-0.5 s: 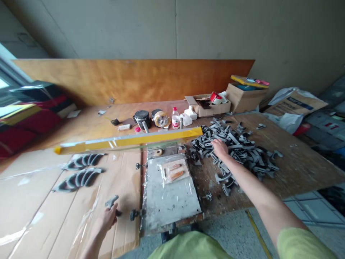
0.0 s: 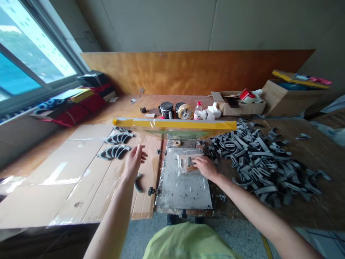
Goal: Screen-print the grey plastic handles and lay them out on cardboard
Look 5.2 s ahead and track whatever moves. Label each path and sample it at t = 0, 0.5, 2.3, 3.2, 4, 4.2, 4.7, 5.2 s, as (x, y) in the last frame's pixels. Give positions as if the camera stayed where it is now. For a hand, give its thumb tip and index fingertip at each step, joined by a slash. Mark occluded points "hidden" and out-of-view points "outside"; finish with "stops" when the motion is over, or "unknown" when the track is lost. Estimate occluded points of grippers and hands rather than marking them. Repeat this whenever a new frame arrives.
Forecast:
aluminium printing screen with green mesh: (177, 130) (178, 171) (182, 135) (173, 133) (180, 173) (181, 179) stops
small wooden squeegee: hidden (184, 136) (184, 136) (184, 136) (184, 136) (184, 136) (184, 161) (185, 161)
grey plastic handle: (191, 162) hidden (191, 163) hidden hidden (132, 185) stops
left hand: (140, 141)/(145, 143) (144, 159)/(150, 161) (139, 134)/(147, 137) unknown
right hand: (197, 163)/(195, 162) (205, 150)/(202, 149) (199, 156)/(198, 153) (237, 142)/(236, 138) (204, 155)/(201, 150) (194, 145)/(193, 135) (195, 164)/(190, 167) (190, 164)/(186, 165)

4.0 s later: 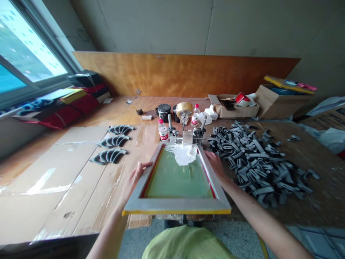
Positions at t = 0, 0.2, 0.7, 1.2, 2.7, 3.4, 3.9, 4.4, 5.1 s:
aluminium printing screen with green mesh: (179, 176) (180, 182) (181, 183) (180, 182) (163, 138) (178, 133) (179, 181) stops
small wooden squeegee: (188, 137) (188, 137) (187, 165) (188, 166) hidden hidden (185, 144) (190, 165) (186, 142)
left hand: (144, 164)/(151, 165) (154, 180)/(150, 172) (156, 181)/(154, 175) (156, 181)/(155, 176) unknown
right hand: (204, 158)/(200, 152) (193, 147)/(192, 137) (194, 166)/(189, 170) (190, 167)/(185, 168) (235, 146)/(235, 144) (186, 170)/(182, 167) (193, 147)/(190, 136) (195, 165)/(190, 168) (187, 146)/(183, 136)

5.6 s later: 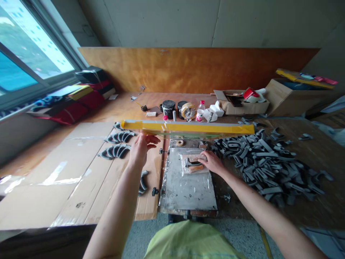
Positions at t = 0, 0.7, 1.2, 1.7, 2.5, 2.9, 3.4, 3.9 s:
aluminium printing screen with green mesh: (186, 132) (185, 130) (185, 130) (185, 130) (183, 168) (183, 178) stops
small wooden squeegee: hidden hidden (190, 125) (191, 130) (193, 140) (192, 153) (191, 161) (190, 140)
grey plastic handle: (193, 163) (190, 172) (159, 182) (132, 191) (122, 198) stops
grey plastic handle: hidden hidden (267, 140) (218, 151) hidden hidden hidden hidden
left hand: (146, 130)/(155, 135) (187, 174)/(192, 177) unknown
right hand: (201, 159)/(201, 156) (187, 175)/(188, 174) (263, 146)/(263, 138) (217, 154)/(216, 148) (200, 144)/(198, 135) (194, 155)/(192, 156) (196, 160)/(192, 162) (192, 139)/(190, 128)

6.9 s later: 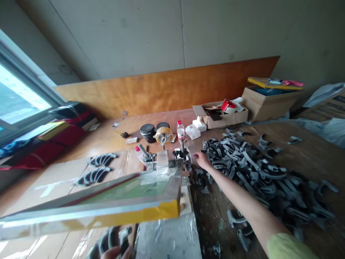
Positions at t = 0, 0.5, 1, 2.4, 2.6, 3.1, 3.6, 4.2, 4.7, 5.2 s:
grey plastic handle: hidden hidden (150, 239) (149, 255) outside outside outside outside (154, 255) (153, 247)
white wiping tissue: hidden (183, 150) (195, 152) (158, 245) (160, 237) (166, 232) (154, 249) (190, 211) (201, 182) (190, 151)
right hand: (194, 157)/(191, 158) (186, 147)/(185, 147) (194, 150)/(196, 152) (138, 257)/(148, 253) (143, 244)/(155, 244) (154, 241)/(165, 233) (139, 257)/(149, 251) (173, 218)/(181, 220) (195, 186)/(200, 183) (203, 154)/(200, 150)

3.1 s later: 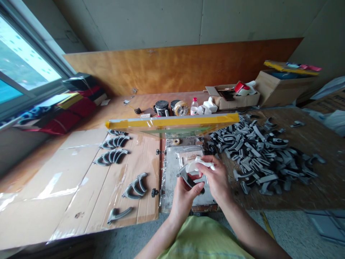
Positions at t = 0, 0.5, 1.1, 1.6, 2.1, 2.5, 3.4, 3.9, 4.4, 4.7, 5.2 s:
aluminium printing screen with green mesh: (174, 127) (174, 127) (174, 127) (174, 127) (174, 127) (174, 127) (174, 127) (174, 127) (177, 168) (180, 176) (180, 176)
small wooden squeegee: (183, 127) (183, 127) (183, 127) (183, 127) (183, 127) (183, 127) (183, 127) (183, 127) (183, 127) (183, 127) (190, 145)
grey plastic handle: (187, 177) (186, 180) (190, 177) (190, 179) (183, 181) (220, 165) hidden hidden hidden hidden hidden
grey plastic handle: hidden hidden hidden hidden hidden (224, 122) (205, 150) (185, 161) hidden hidden hidden
white wiping tissue: (199, 165) (191, 173) (216, 154) (217, 144) (204, 125) (204, 125) hidden hidden hidden hidden hidden
left hand: (202, 182)/(194, 178) (198, 184)/(192, 180) (205, 182)/(198, 176) (199, 180)/(192, 178) (193, 178)/(186, 180) (219, 169)/(217, 166) (178, 173)/(178, 175) (152, 156)/(152, 154) (137, 159)/(149, 160) (156, 175)/(153, 169) (158, 175)/(157, 171)
right hand: (196, 163)/(201, 162) (186, 172)/(192, 170) (207, 153)/(212, 157) (215, 145)/(218, 144) (217, 127)/(214, 124) (224, 128)/(221, 129) (210, 149)/(206, 147) (188, 163)/(182, 157) (201, 151)/(198, 152) (194, 142)/(190, 133) (190, 146)/(189, 146)

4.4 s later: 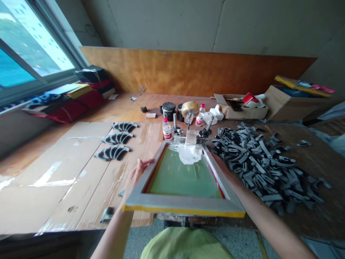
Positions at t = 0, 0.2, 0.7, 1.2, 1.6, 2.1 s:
aluminium printing screen with green mesh: (183, 176) (182, 184) (182, 183) (182, 184) (182, 184) hidden
small wooden squeegee: (191, 137) (191, 137) (193, 151) (195, 166) (192, 169) (191, 135)
left hand: (143, 161)/(153, 162) (158, 179)/(155, 171) (159, 179)/(158, 173) stops
right hand: (205, 159)/(202, 159) (199, 149)/(196, 139) (194, 153)/(193, 153) (196, 167)/(194, 171) (192, 168)/(188, 168) (209, 135)/(209, 131)

